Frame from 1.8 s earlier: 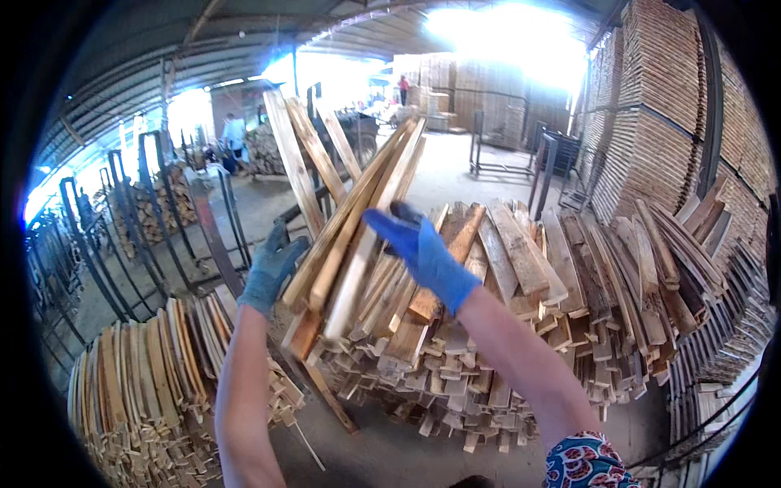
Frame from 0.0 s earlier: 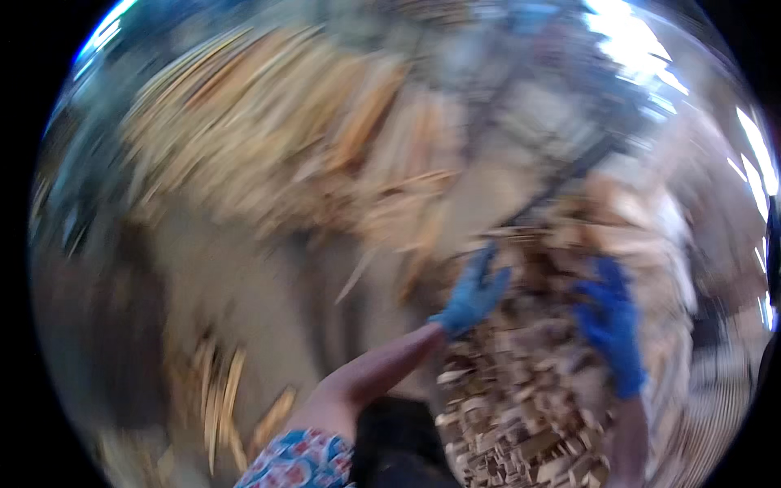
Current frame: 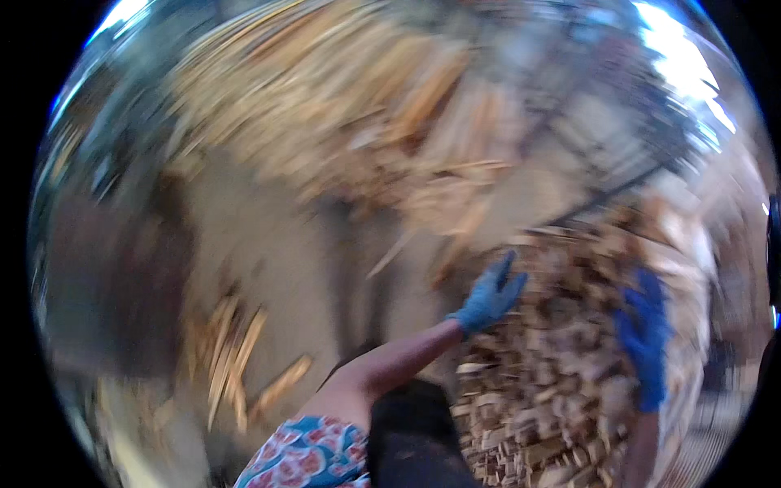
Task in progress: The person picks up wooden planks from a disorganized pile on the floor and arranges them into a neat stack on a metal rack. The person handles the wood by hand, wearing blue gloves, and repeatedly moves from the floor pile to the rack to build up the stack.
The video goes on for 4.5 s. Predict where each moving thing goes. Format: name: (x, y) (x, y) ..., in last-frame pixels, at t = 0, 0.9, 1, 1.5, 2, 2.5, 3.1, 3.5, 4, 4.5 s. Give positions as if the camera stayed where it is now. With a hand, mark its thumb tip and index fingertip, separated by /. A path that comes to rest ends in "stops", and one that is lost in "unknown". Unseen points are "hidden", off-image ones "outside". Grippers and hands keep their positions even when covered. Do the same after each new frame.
orange-brown plank with bark edge: (281, 384) (281, 384) (281, 384) (287, 414) (275, 412) (248, 368) (262, 364) (284, 363) (247, 378) (246, 389)
bundle of wooden planks: (228, 360) (228, 360) (228, 360) (228, 360) (228, 360) (228, 360) (238, 366) (259, 374) (231, 368) (229, 373)
long thin pale wood strip: hidden (218, 414) (218, 414) (218, 414) (218, 414) (218, 414) (218, 414) (266, 397) (241, 398) (237, 398)
left hand: (520, 280)/(508, 258) (301, 455)/(306, 450) (307, 455)/(313, 452) (305, 443)/(311, 439) (290, 439)/(286, 430) (233, 400)/(226, 388) (223, 377)/(225, 377) (247, 388)/(243, 375) (226, 389)/(224, 383) (230, 385)/(232, 384)
right hand: (606, 313)/(612, 290) (321, 397)/(307, 377) (319, 391)/(303, 373) (330, 406)/(323, 393) (301, 462)/(301, 456) (238, 382)/(241, 379) (248, 387)/(253, 386) (269, 402)/(272, 400) (238, 405)/(246, 404) (238, 392)/(243, 395)

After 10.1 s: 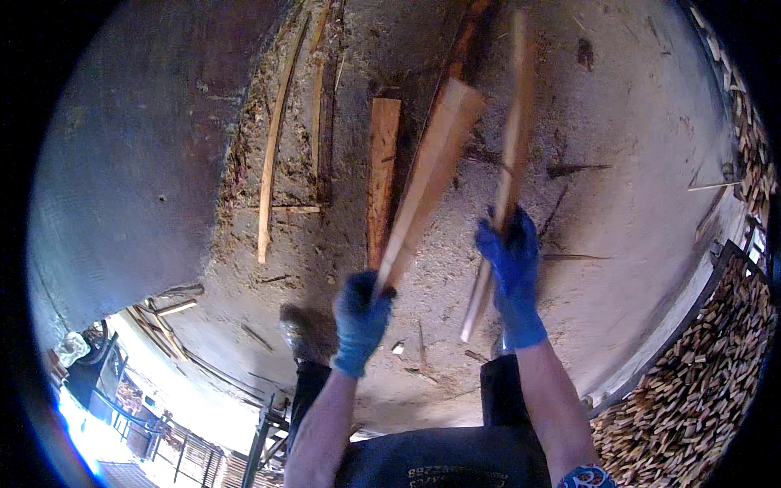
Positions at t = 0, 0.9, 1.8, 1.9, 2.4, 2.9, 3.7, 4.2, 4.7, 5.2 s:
short pale plank: (425, 183) (399, 168) (611, 263) hidden hidden hidden hidden hidden hidden hidden
narrow light-brown plank: (509, 177) (452, 135) (655, 419) (713, 418) hidden hidden hidden hidden hidden hidden
tapered orange plank: (382, 177) (373, 171) (656, 353) hidden hidden hidden hidden hidden hidden hidden
left hand: (390, 292)/(377, 282) (397, 276)/(352, 242) outside unknown
right hand: (481, 232)/(499, 211) (455, 199)/(483, 160) outside/(590, 467) outside/(645, 466) unknown

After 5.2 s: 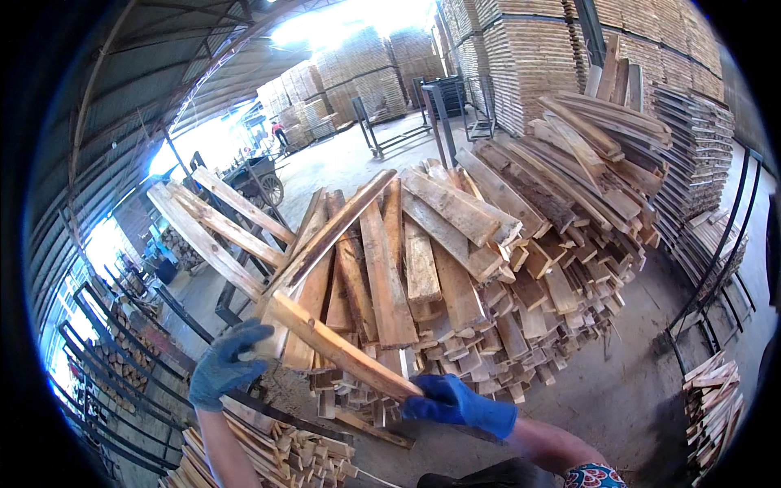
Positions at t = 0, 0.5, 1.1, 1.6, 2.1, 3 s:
tapered orange plank: (360, 364) (429, 383) (656, 459) hidden hidden hidden
left hand: (260, 370)/(264, 330) (290, 274)/(291, 248) (470, 304)/(461, 266) (648, 415)/(645, 408) unknown
right hand: (411, 405)/(404, 394) (483, 439)/(461, 426) (655, 463)/(652, 461) (715, 432)/(716, 431) unknown

